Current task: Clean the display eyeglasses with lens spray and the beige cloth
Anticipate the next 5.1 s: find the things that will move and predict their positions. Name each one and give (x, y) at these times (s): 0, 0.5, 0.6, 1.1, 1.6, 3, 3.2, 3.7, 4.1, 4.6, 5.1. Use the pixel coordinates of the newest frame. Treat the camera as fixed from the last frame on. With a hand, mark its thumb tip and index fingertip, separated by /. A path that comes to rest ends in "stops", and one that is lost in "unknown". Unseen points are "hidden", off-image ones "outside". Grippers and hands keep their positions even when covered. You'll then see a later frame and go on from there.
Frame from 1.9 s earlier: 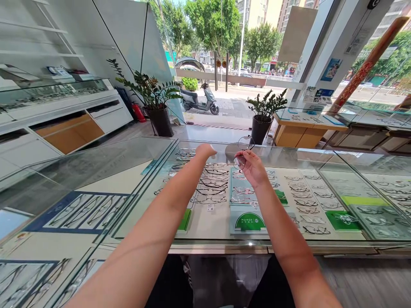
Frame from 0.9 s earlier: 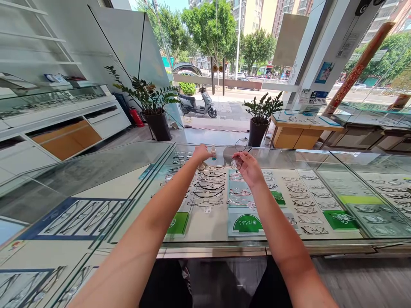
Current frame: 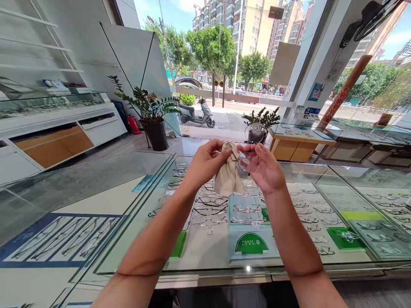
thin-rimmed round eyeglasses: (249, 147) (246, 148) (248, 148) (254, 147) (262, 144) (263, 145) (265, 145) (254, 146) (252, 145) (251, 143) (244, 144)
beige cleaning cloth: (229, 173) (231, 173) (231, 173) (237, 167) (249, 164) (231, 170) (236, 168) (232, 183) (239, 179) (239, 184) (233, 185)
left hand: (236, 150)/(230, 152) (233, 153)/(231, 156) (232, 156)/(231, 157) (234, 161)/(235, 158) (246, 166)/(241, 160) (230, 151)/(218, 166) (226, 152)/(219, 164) (236, 149)/(229, 159) (251, 160)/(245, 161) (255, 163)/(248, 162) (244, 150)/(244, 157)
right hand: (253, 146)/(253, 150) (250, 146)/(249, 149) (251, 145)/(250, 149) (258, 141)/(256, 145) (266, 139)/(264, 142) (268, 139)/(264, 141) (270, 139)/(266, 141) (257, 141)/(254, 144) (251, 143)/(250, 146) (253, 145)/(251, 149) (244, 149)/(242, 152)

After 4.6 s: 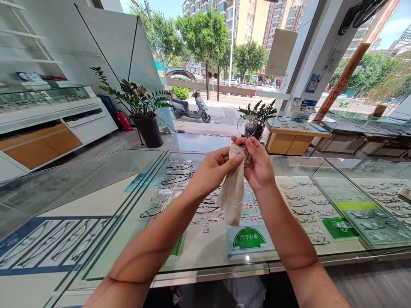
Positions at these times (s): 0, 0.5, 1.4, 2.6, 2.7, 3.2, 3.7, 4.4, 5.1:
thin-rimmed round eyeglasses: (245, 138) (237, 139) (236, 139) (230, 157) (230, 157) (229, 162) (232, 157) stops
beige cleaning cloth: (232, 182) (226, 184) (230, 185) (217, 169) (217, 169) (222, 180) (222, 169) stops
left hand: (250, 159)/(243, 158) (238, 146)/(238, 153) (241, 150)/(238, 151) (223, 142)/(229, 151) (226, 150)/(231, 150) (226, 140)/(228, 154) (236, 154)/(234, 148) (233, 160)/(234, 147) (229, 155)/(232, 147)
right hand: (247, 140)/(246, 143) (237, 144)/(235, 148) (237, 144)/(240, 150) (231, 157)/(231, 158) (231, 157)/(231, 159) (229, 162)/(229, 165) (232, 156)/(234, 157) stops

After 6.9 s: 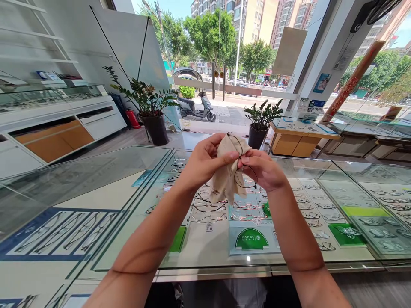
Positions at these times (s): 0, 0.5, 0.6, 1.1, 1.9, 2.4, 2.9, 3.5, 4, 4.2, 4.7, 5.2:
thin-rimmed round eyeglasses: (240, 158) (240, 160) (242, 159) (234, 162) (234, 161) (232, 162) (242, 147) (259, 140) (243, 151) (239, 153) (239, 157) (235, 160)
beige cleaning cloth: (228, 169) (225, 180) (226, 177) (224, 180) (222, 177) (223, 169) (228, 164) (238, 160) (227, 167) (227, 162) (226, 170) (226, 175)
left hand: (243, 157)/(236, 148) (234, 145)/(234, 152) (239, 154)/(237, 149) (230, 136)/(228, 152) (228, 134)/(228, 151) (234, 138)/(227, 150) (223, 130)/(231, 141) (237, 143)/(239, 147) (228, 135)/(231, 137) (236, 142)/(233, 137) (240, 145)/(234, 144) (238, 141)/(228, 150)
right hand: (240, 160)/(239, 162) (241, 161)/(240, 164) (243, 159)/(243, 162) (234, 163)/(233, 166) (235, 161)/(234, 163) (231, 162)/(231, 165) (246, 147)/(245, 151) (260, 138)/(259, 141) (241, 150)/(245, 158) (237, 153)/(243, 162) (238, 156)/(237, 162) (233, 161)/(230, 164)

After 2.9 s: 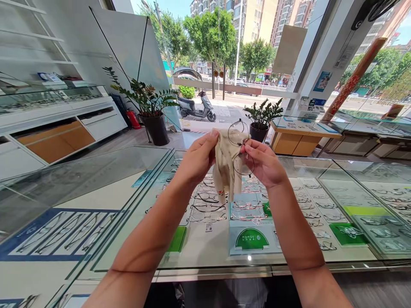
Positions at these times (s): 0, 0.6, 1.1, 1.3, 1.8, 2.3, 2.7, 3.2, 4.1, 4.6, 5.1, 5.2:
thin-rimmed round eyeglasses: (240, 147) (258, 140) (242, 151) (238, 153) (238, 157) (234, 160) (233, 158) (237, 156) (250, 143) (281, 129) (266, 138) (261, 141)
beige cleaning cloth: (227, 164) (237, 160) (226, 167) (225, 162) (225, 170) (225, 176) (224, 175) (224, 168) (235, 164) (251, 160) (211, 148) (209, 150)
left hand: (222, 130)/(229, 141) (235, 143)/(238, 147) (227, 135)/(229, 136) (235, 142)/(231, 137) (239, 145)/(233, 144) (236, 140)/(227, 150) (226, 135)/(228, 149) (239, 150)/(231, 145) (227, 136)/(235, 143) (246, 166)/(243, 170) (213, 129)/(214, 134) (212, 135)/(212, 139)
right hand: (245, 147)/(244, 150) (259, 138)/(258, 141) (240, 150)/(244, 158) (236, 153)/(242, 162) (237, 156)/(236, 162) (231, 161)/(228, 164) (231, 159)/(230, 163) (235, 157)/(233, 160) (252, 140)/(252, 145) (287, 127)/(281, 131) (268, 134)/(268, 140) (263, 137)/(263, 144)

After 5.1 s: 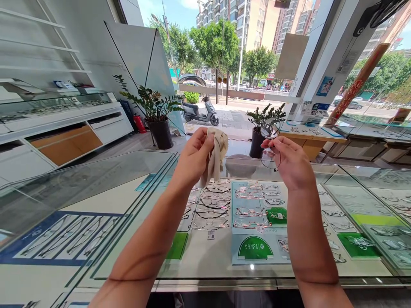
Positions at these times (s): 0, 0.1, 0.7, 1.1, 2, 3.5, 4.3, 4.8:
thin-rimmed round eyeglasses: (270, 144) (265, 147) (253, 156) (251, 160) (248, 155) (237, 137) (237, 135) (236, 133)
beige cleaning cloth: (215, 154) (213, 155) (215, 156) (220, 160) (215, 158) (198, 153) (199, 150) (200, 149)
left hand: (217, 135)/(218, 139) (216, 141)/(215, 145) (241, 159)/(230, 134) (246, 166)/(238, 138) (243, 160)/(230, 135) (228, 147)/(208, 127) (227, 145)/(208, 126) (226, 143)/(210, 127)
right hand: (273, 140)/(272, 146) (267, 143)/(267, 150) (257, 152)/(259, 162) (255, 156)/(257, 167) (260, 149)/(254, 154) (254, 151)/(262, 134) (257, 151)/(269, 130) (265, 150)/(270, 131)

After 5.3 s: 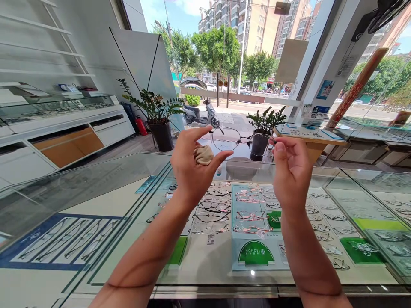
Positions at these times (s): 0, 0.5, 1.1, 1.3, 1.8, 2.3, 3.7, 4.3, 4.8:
thin-rimmed round eyeglasses: (243, 140) (244, 141) (243, 142) (242, 142) (240, 140) (260, 146) (249, 199) (252, 198) (246, 187)
beige cleaning cloth: (203, 155) (205, 156) (204, 156) (205, 159) (211, 167) (226, 204) (202, 280) (201, 284) (197, 285)
left hand: (232, 151)/(213, 130) (233, 151)/(215, 131) (234, 150)/(213, 131) (231, 149)/(211, 133) (224, 144)/(208, 135) (238, 143)/(238, 159) (221, 241)/(217, 243) (220, 241)/(216, 244) (221, 237)/(217, 240)
right hand: (279, 146)/(274, 143) (280, 144)/(275, 144) (278, 141)/(273, 147) (277, 142)/(272, 149) (273, 145)/(265, 143) (250, 160)/(249, 156) (254, 204)/(254, 206) (257, 195)/(254, 196) (256, 189)/(252, 188)

